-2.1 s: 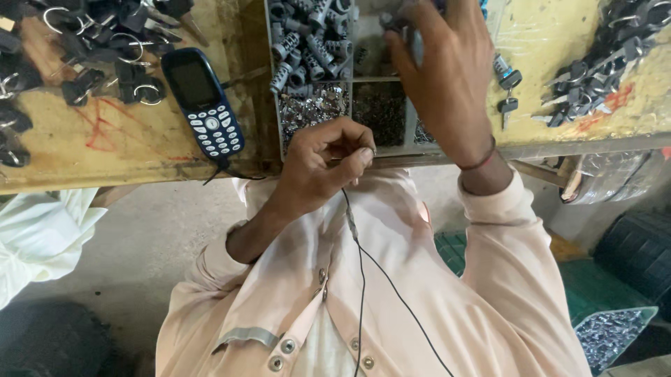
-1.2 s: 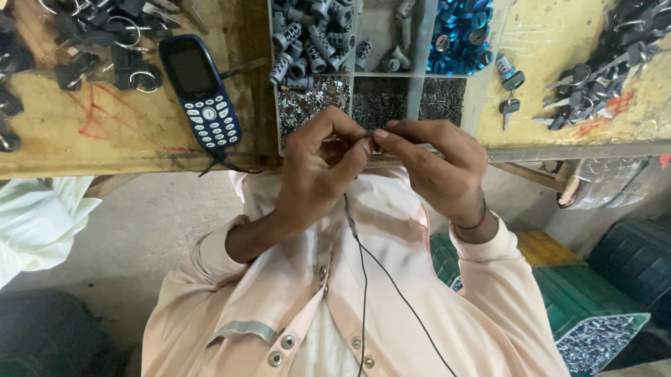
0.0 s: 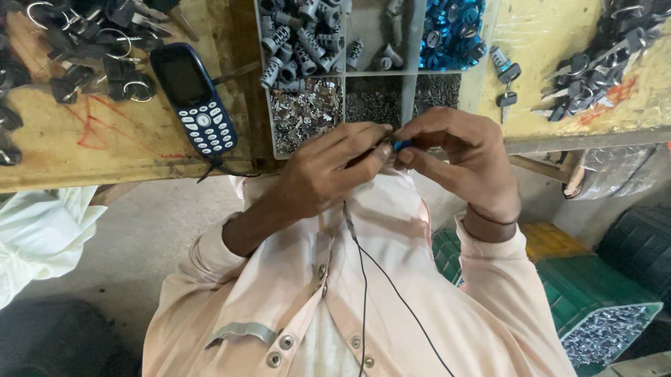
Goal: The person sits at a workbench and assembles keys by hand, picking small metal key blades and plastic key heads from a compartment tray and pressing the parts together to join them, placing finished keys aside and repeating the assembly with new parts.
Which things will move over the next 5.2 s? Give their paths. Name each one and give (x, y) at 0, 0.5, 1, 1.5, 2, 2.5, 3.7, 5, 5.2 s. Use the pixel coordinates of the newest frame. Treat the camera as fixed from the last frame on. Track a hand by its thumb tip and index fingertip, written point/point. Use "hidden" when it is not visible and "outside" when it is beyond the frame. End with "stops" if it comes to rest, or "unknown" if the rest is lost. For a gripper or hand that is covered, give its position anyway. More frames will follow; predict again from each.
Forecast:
black keys on a ring with a lock cylinder: (506, 81) (506, 81) (506, 81) (421, 127) (413, 199) hidden hidden hidden hidden
grey lock cylinder: (384, 145) (374, 149) (364, 154) (372, 152) hidden hidden hidden hidden hidden
shiny blue cap: (402, 146) (382, 156) (376, 154) (385, 153) (384, 144) hidden hidden hidden hidden
left hand: (375, 166)/(378, 152) (369, 173)/(371, 162) (375, 158)/(379, 140) (371, 159)/(380, 137) (375, 174)/(371, 162) (316, 121)/(307, 117) (355, 132)/(357, 120) (364, 139)/(364, 121) (363, 141)/(367, 129)
right hand: (413, 154)/(410, 134) (399, 157)/(404, 130) (490, 113)/(507, 96) (411, 134)/(458, 119) (389, 198)/(382, 138) (369, 121)/(380, 108) (378, 133)/(370, 130) (385, 129)/(384, 132) (387, 134)/(378, 139)

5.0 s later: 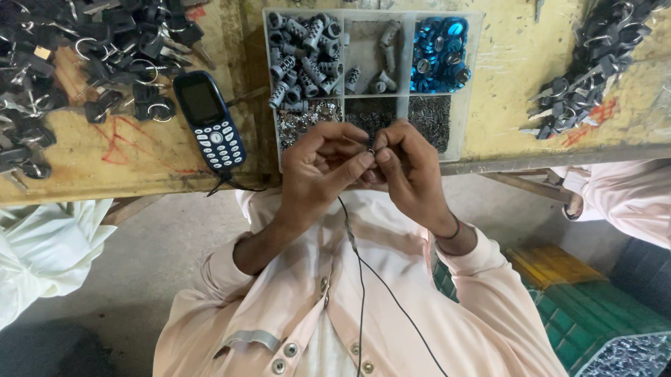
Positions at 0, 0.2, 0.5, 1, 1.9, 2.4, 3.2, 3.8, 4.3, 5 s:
grey lock cylinder: (390, 34) (390, 34) (390, 34) (390, 34) (390, 34) (390, 34) (390, 34) (390, 35) (390, 163) (374, 165)
left hand: (362, 158)/(362, 142) (361, 160)/(365, 149) (359, 159)/(362, 148) (360, 163)/(364, 154) (361, 161)/(366, 153) (366, 163)/(368, 155) (362, 170)/(366, 164) (358, 168)/(361, 167) (375, 172)/(371, 170) (367, 173)/(359, 174)
right hand: (382, 149)/(381, 152) (384, 154)/(376, 158) (381, 154)/(375, 157) (376, 155)/(387, 124) (425, 139)/(432, 136) (403, 152)/(413, 150) (371, 170)/(387, 157) (390, 59)/(406, 37) (388, 160)/(399, 143) (395, 163)/(381, 153)

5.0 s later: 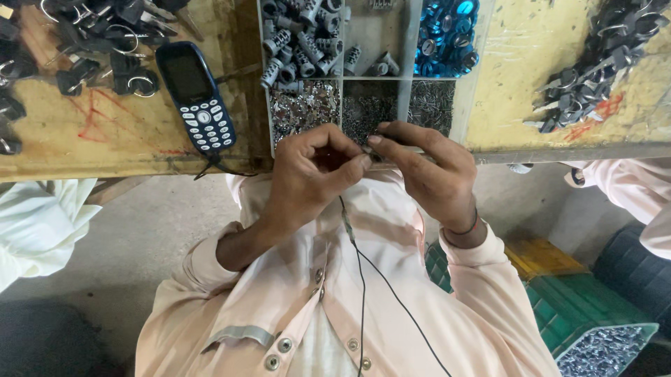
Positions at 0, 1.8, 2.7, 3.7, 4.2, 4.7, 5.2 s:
grey lock cylinder: (373, 153) (363, 146) (363, 152) (367, 157) (363, 193) (375, 175) (351, 169)
shiny blue cap: hidden (372, 148) (372, 154) (376, 157) (381, 197) (383, 176) (361, 172)
black-headed keys on a ring: hidden hidden (443, 77) (417, 156) (415, 169) (412, 181) (533, 152)
left hand: (365, 160)/(356, 161) (367, 152)/(374, 133) (371, 163)/(372, 142) (364, 167)/(373, 141) (377, 205)/(379, 187) (377, 188)/(380, 165) (364, 180)/(363, 157)
right hand: (394, 151)/(381, 140) outside (515, 90)/(518, 80) (417, 157)/(404, 136) (411, 193)/(396, 163) (404, 198)/(410, 139) (539, 160)/(537, 100)

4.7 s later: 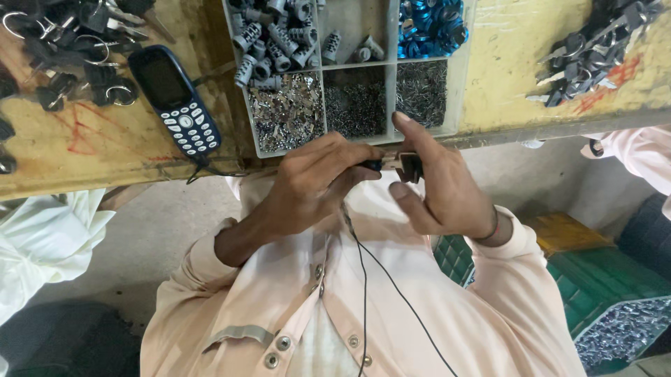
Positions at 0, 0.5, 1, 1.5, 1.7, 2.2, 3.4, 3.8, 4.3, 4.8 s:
grey lock cylinder: (366, 164) (338, 161) (369, 164) (364, 168) (363, 168) hidden hidden hidden hidden hidden
shiny blue cap: (376, 164) (352, 163) (383, 164) (380, 169) (380, 169) hidden hidden hidden hidden hidden
black-headed keys on a ring: (409, 167) (535, 128) (461, 148) (444, 150) (406, 147) (412, 206) hidden hidden hidden hidden
left hand: (371, 177)/(372, 154) (355, 171)/(352, 147) (381, 175)/(381, 149) (379, 179)/(377, 152) (377, 175)/(372, 154) (364, 182)/(352, 151) (296, 133)/(288, 128) (300, 132)/(294, 124) (298, 141)/(288, 135) (344, 137)/(346, 124)
right hand: (402, 185)/(403, 123) (542, 137)/(537, 70) (460, 174)/(505, 105) (437, 168)/(452, 135) (396, 161)/(404, 131) (427, 222)/(391, 193) (358, 116)/(366, 106) (375, 108)/(376, 100) (379, 106)/(379, 105) (386, 108)/(386, 111)

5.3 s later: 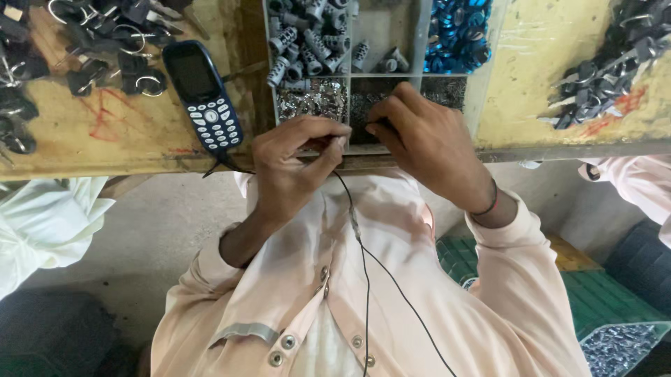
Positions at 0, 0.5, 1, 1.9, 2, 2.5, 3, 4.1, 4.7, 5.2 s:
left hand: (338, 139)/(335, 128) (372, 143)/(382, 128) (372, 146)/(383, 125) (367, 153)/(375, 142) (370, 155)/(379, 142) (372, 160)/(383, 148) (372, 166)/(374, 157) (366, 148)/(367, 141) (373, 163)/(374, 159) (370, 159)/(371, 149)
right hand: (374, 131)/(382, 120) (393, 138)/(399, 134) (390, 143)/(393, 135) (392, 151)/(390, 149) (392, 152)/(389, 149) (396, 159)/(389, 153) (392, 157)/(408, 131) (445, 116)/(450, 110) (385, 173)/(393, 167) (383, 162)/(400, 150)

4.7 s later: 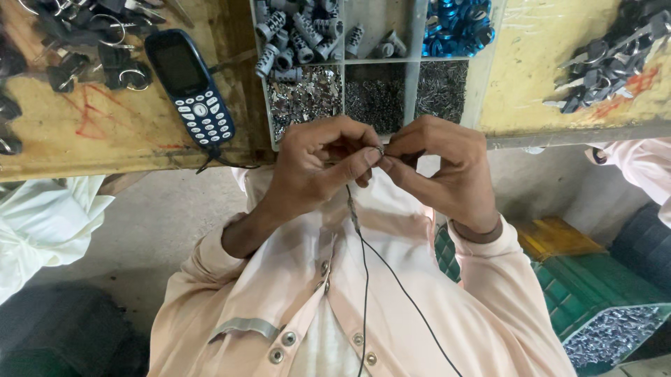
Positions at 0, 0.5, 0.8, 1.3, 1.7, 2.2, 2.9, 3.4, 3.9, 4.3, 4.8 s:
grey lock cylinder: (354, 41) (354, 41) (354, 41) (367, 86) (375, 119) (370, 135) (368, 134) (386, 136) (377, 135) (370, 134) (362, 134)
shiny blue cap: hidden hidden hidden hidden hidden hidden hidden (403, 136) (387, 145) (380, 141) (370, 135)
left hand: (371, 153)/(372, 149) (368, 149)/(369, 138) (360, 159)/(363, 153) (354, 133)/(359, 130) (361, 130)/(364, 129) (363, 137)/(353, 138) (365, 136)/(367, 127) (375, 157)/(385, 141) (367, 167)/(372, 151) (377, 173)/(389, 146) (366, 139)/(374, 122)
right hand: (384, 163)/(393, 156) (381, 152)/(399, 139) (376, 160)/(376, 154) (367, 33)/(372, 14) (394, 117)/(381, 98) (398, 132)/(379, 117) (485, 0)/(486, 6) (417, 140)/(410, 125) (396, 146)/(395, 132) (375, 164)/(387, 125) outside

